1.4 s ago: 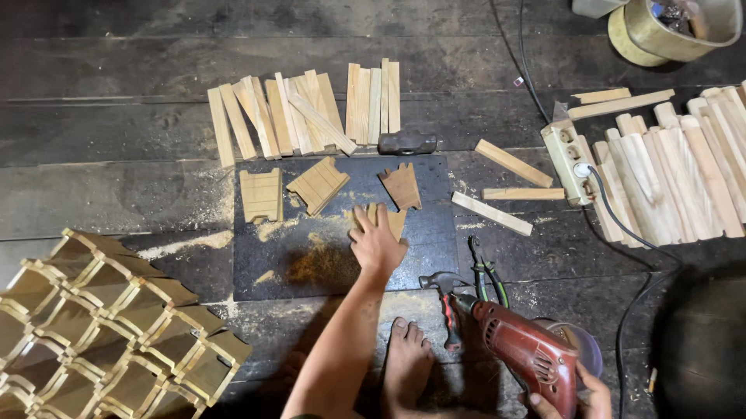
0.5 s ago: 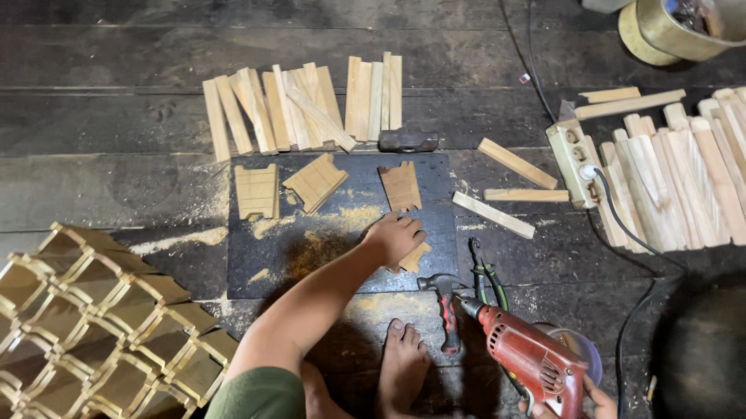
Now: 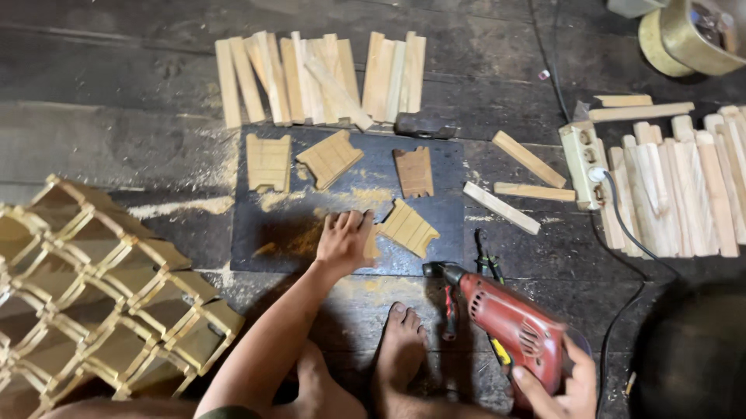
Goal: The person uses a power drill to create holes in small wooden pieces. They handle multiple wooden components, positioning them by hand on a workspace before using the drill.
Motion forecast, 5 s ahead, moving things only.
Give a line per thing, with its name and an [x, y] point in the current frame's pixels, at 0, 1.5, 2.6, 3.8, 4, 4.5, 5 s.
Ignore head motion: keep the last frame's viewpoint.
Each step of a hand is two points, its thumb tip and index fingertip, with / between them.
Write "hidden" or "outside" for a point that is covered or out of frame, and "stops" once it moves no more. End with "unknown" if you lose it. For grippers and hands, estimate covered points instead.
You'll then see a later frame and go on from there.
red power drill: [515, 326] [413, 275] [399, 279] [376, 278] [372, 279] [368, 279] [419, 277]
left hand: [377, 267]/[371, 212] [362, 233]/[358, 229] [363, 234]/[358, 231] [329, 267]/[349, 235] [330, 269]/[348, 235] [335, 265]/[348, 234] [349, 273]/[331, 234]
right hand: [517, 371]/[561, 335] [427, 314]/[449, 266] [412, 316]/[435, 273] [389, 317]/[406, 267] [385, 317]/[403, 267] [383, 316]/[398, 269] [432, 327]/[458, 274]

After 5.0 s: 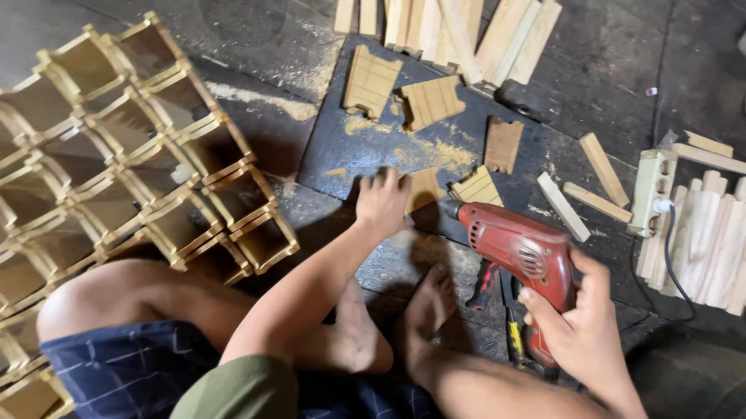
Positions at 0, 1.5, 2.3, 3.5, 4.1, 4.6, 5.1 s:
red power drill: [521, 248] [502, 252] [500, 246] [475, 242] [467, 239] [562, 292] [558, 324]
left hand: [413, 222]/[406, 180] [433, 191]/[422, 185] [434, 191]/[422, 186] [403, 215]/[415, 192] [402, 215]/[415, 192] [382, 208]/[439, 210] [407, 213]/[412, 174]
right hand: [526, 298]/[564, 256] [510, 290]/[538, 254] [509, 286]/[538, 250] [485, 281]/[513, 243] [479, 276]/[504, 237] [565, 340]/[615, 306] [552, 364]/[585, 333]

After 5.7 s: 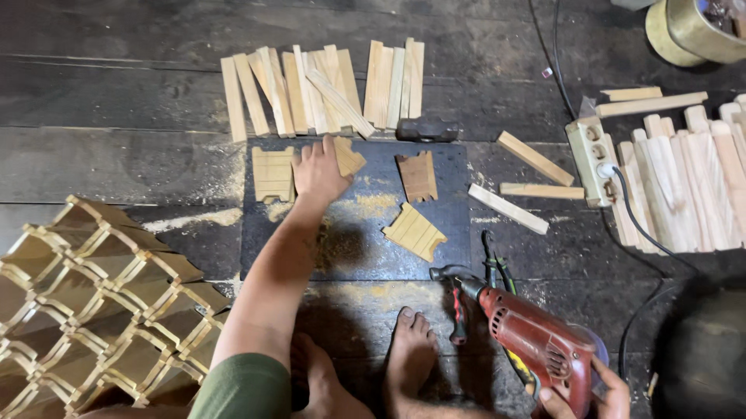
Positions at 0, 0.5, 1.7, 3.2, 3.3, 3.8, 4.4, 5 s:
red power drill: [539, 347] [545, 340] [427, 286] [407, 288] [400, 288] [388, 288] [379, 291] [477, 295]
yellow notched wooden panel: [415, 232] [417, 237] [371, 255] [373, 254] [375, 254] [374, 253] [375, 251] [358, 258]
left hand: [353, 178]/[326, 135] [399, 242]/[438, 225] [369, 246]/[367, 239] [375, 248]/[364, 239] [376, 249]/[364, 239] [376, 251]/[362, 240] [378, 250]/[366, 237] [358, 261]/[373, 231]
right hand: [545, 389]/[592, 355] [547, 387]/[593, 350] [442, 325]/[460, 275] [424, 332]/[443, 279] [417, 330]/[434, 277] [405, 329]/[420, 276] [395, 327]/[413, 285] [493, 342]/[525, 306]

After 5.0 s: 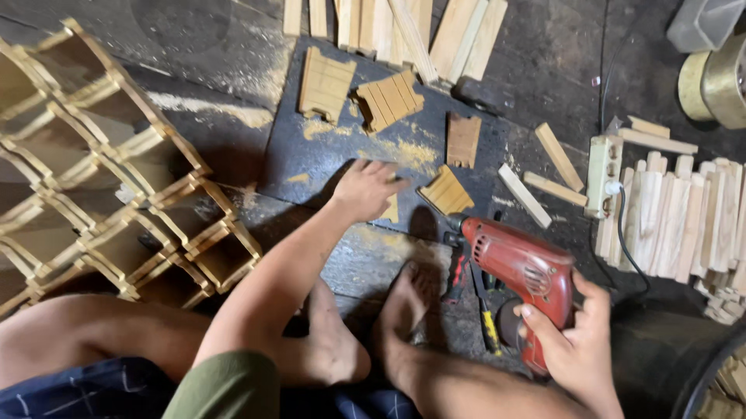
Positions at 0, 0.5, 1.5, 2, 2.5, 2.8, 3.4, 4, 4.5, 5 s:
red power drill: [522, 265] [487, 261] [475, 254] [474, 251] [474, 248] [475, 248] [453, 243] [450, 246] stops
yellow notched wooden panel: [380, 203] [399, 206] stops
left hand: [388, 205]/[412, 179] [408, 189]/[398, 187] [410, 189]/[399, 188] [410, 189]/[400, 187] [408, 189]/[398, 188] [398, 190]/[398, 181] [378, 224]/[385, 199] stops
right hand: [529, 310]/[568, 285] [494, 302]/[525, 264] [481, 296]/[513, 258] [480, 292]/[512, 262] [481, 288]/[512, 255] [483, 294]/[516, 258] [462, 284]/[492, 247] [459, 288]/[490, 252] [455, 288]/[486, 250] [454, 289]/[484, 249]

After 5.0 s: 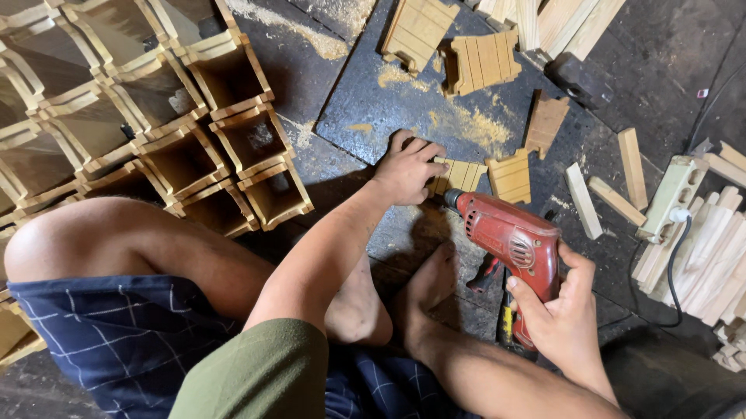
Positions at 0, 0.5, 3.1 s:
red power drill: [513, 239] [510, 239] [566, 330]
yellow notched wooden panel: [458, 177] [458, 176] [481, 53]
left hand: [425, 192]/[443, 172] [425, 193]/[443, 172] [503, 176]/[537, 178]
right hand: [513, 285]/[555, 251] [513, 286]/[554, 253] [554, 368]/[593, 358]

